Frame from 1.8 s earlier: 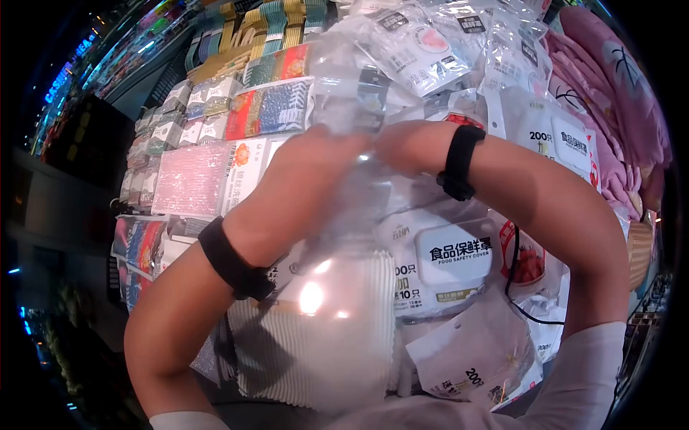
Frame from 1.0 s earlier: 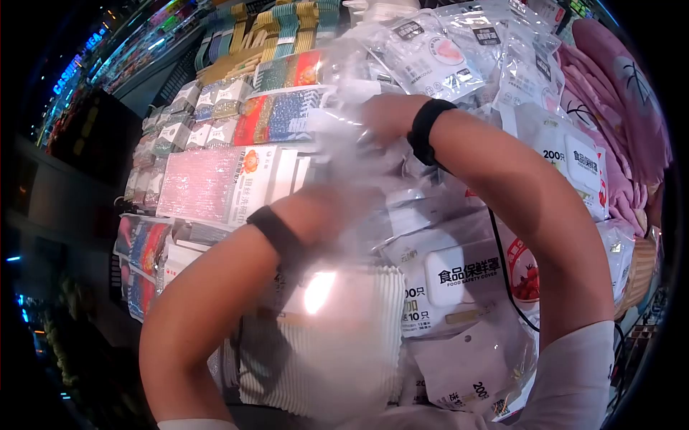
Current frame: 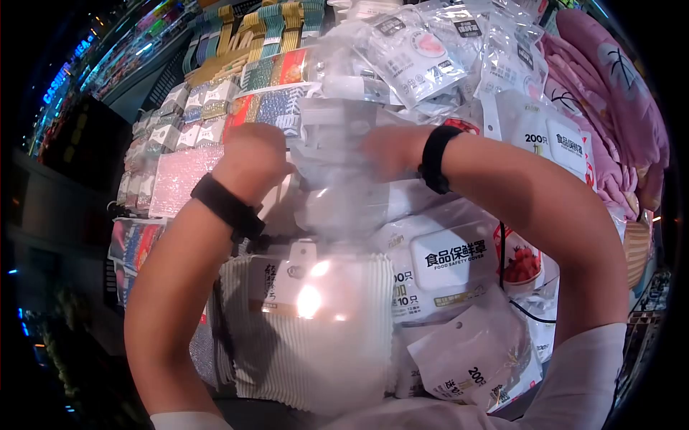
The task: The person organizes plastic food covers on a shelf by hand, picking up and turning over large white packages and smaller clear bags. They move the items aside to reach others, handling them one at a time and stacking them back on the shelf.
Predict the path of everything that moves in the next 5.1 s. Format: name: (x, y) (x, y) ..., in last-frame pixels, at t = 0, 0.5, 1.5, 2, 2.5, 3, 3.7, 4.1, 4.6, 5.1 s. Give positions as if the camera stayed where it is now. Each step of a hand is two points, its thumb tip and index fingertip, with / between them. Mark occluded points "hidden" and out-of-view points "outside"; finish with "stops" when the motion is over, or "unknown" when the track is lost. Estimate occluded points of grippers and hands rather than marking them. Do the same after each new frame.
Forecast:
small clear bags with gray headers: (342, 172) (345, 175) (337, 185) (333, 189) (350, 170) (352, 179) stops
left hand: (292, 170)/(274, 152) (301, 212)/(304, 203) (308, 224)/(313, 194) (276, 226)/(277, 221) (332, 232)/(336, 224) (332, 213)/(324, 190) (399, 293)/(406, 272) (412, 406)/(412, 393) outside outside
right hand: (375, 168)/(372, 160) (364, 177)/(355, 168) (393, 201)/(385, 185) (381, 183)/(388, 178) (388, 185)/(389, 180) (375, 181)/(378, 174) unknown

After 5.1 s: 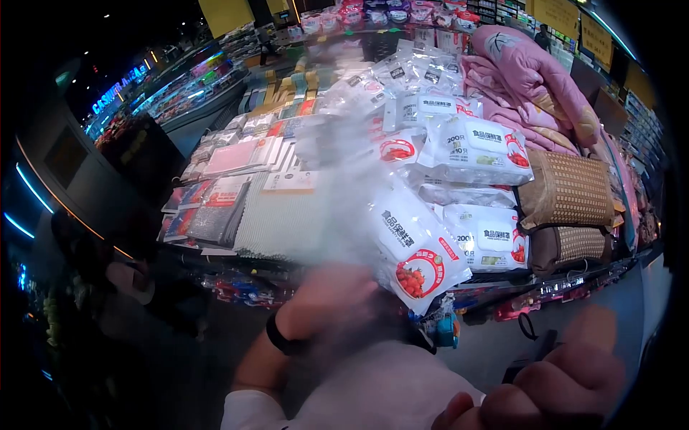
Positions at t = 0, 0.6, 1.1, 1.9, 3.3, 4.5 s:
large white food cover package: (405, 239) (402, 242) (401, 247) (407, 249) (403, 250) (409, 252)
left hand: (371, 296)/(367, 286) (388, 205)/(380, 183) (388, 216)/(372, 185) (385, 220)/(370, 187) stops
right hand: (474, 366)/(483, 414) (501, 262)/(509, 264) (504, 329)/(518, 323) (555, 407)/(566, 407) (482, 279)/(489, 279) outside/(473, 416)

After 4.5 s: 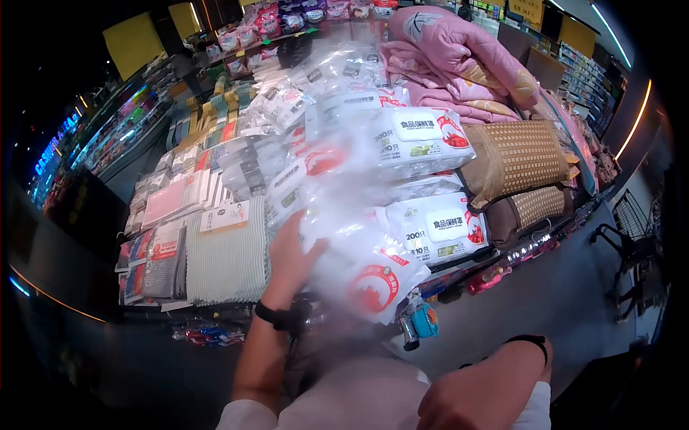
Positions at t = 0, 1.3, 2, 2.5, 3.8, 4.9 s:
large white food cover package: (361, 261) (352, 267) (350, 325) (308, 335) (320, 247) (321, 240)
left hand: (327, 243)/(303, 213) (304, 223)/(303, 216) (242, 332)/(243, 313) (204, 339)/(200, 322) (311, 274)/(298, 233) (285, 178)/(280, 182)
right hand: outside (393, 290)/(391, 293) (444, 314)/(448, 289) (412, 298)/(405, 287) (343, 275)/(337, 220) (328, 148)/(342, 135)

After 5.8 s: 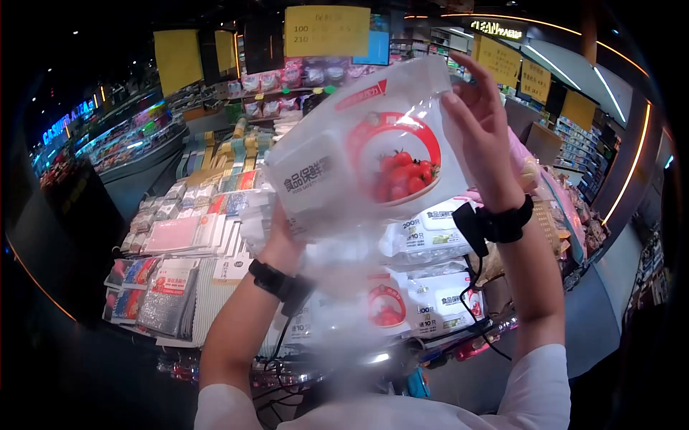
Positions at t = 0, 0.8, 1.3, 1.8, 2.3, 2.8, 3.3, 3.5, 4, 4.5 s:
large white food cover package: (364, 156) (370, 198) (322, 211) (320, 222) (322, 243) (322, 249) (328, 249) stops
left hand: (282, 178)/(310, 171) (251, 158)/(273, 163) (222, 200)/(229, 205) (251, 214)/(254, 223) (282, 241)/(279, 244) (300, 251)/(293, 221) (317, 293)/(322, 255) (336, 331)/(339, 288) (336, 334)/(336, 294) (358, 296)/(354, 254)
right hand: (446, 96)/(452, 58) (495, 169)/(475, 173) (421, 163)/(409, 170) (387, 177)/(395, 185) (350, 234)/(344, 208) (361, 271)/(328, 228) (376, 300)/(344, 257) (380, 339)/(362, 301) (372, 337)/(357, 302) (363, 299)/(345, 254)

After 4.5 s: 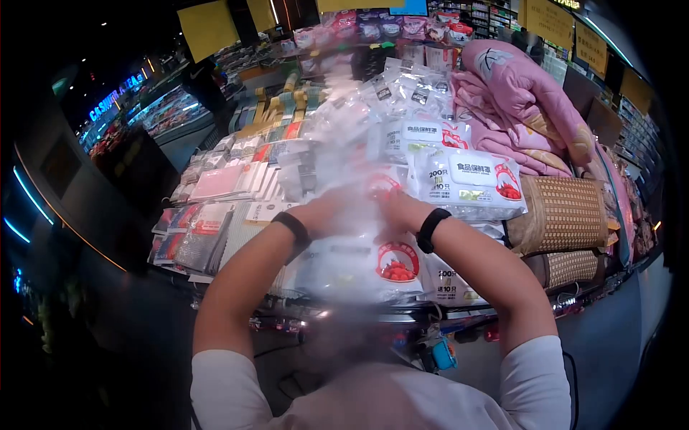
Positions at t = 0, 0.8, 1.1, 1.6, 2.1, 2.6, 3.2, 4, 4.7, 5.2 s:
large white food cover package: (468, 181) (468, 181) (468, 181) (468, 181) (468, 181) (468, 181) (468, 181) (462, 184) (458, 183) (483, 187)
left hand: (366, 244)/(373, 200) (343, 258)/(359, 206) (340, 253)/(359, 202) (303, 306)/(324, 276) (354, 297)/(371, 260) (406, 313)/(412, 279) (487, 279)/(486, 250) (465, 197)/(428, 167) (473, 203)/(446, 162) (495, 237)/(479, 207)
right hand: (379, 249)/(367, 201) (363, 247)/(359, 225) (363, 229)/(359, 218) (505, 306)/(510, 282) (472, 395)/(472, 389) (539, 394)/(540, 387) (566, 373)/(564, 364) (497, 208)/(495, 185) (483, 220)/(479, 169) (534, 246)/(527, 204)

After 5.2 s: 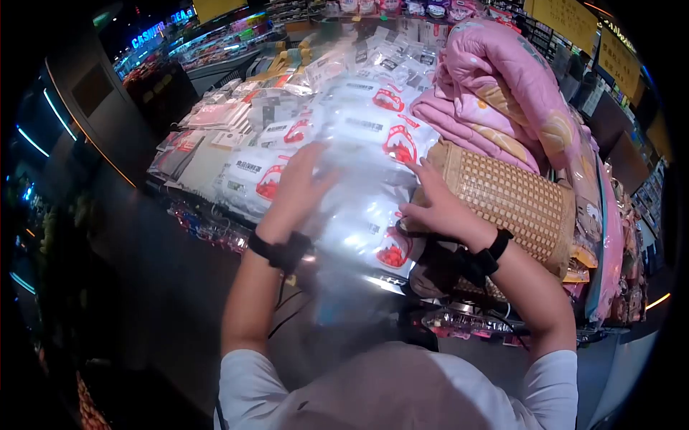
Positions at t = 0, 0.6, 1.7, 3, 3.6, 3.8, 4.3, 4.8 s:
large white food cover package: (371, 138) (368, 144) (363, 134) (369, 140) (361, 141) (358, 142) (366, 143) (366, 143)
left hand: (337, 177)/(327, 144) (360, 276)/(350, 239) (342, 128)/(324, 102) (361, 161)/(359, 117) (303, 194)/(308, 168) (229, 199)/(233, 194) (183, 164)/(188, 160) (243, 81)/(249, 80)
right hand: (401, 209)/(408, 160) (378, 303)/(385, 261) (387, 147)/(403, 125) (364, 171)/(376, 120) (372, 174)/(384, 122) (366, 170)/(381, 125) (273, 205)/(292, 182) (364, 58)/(369, 55)

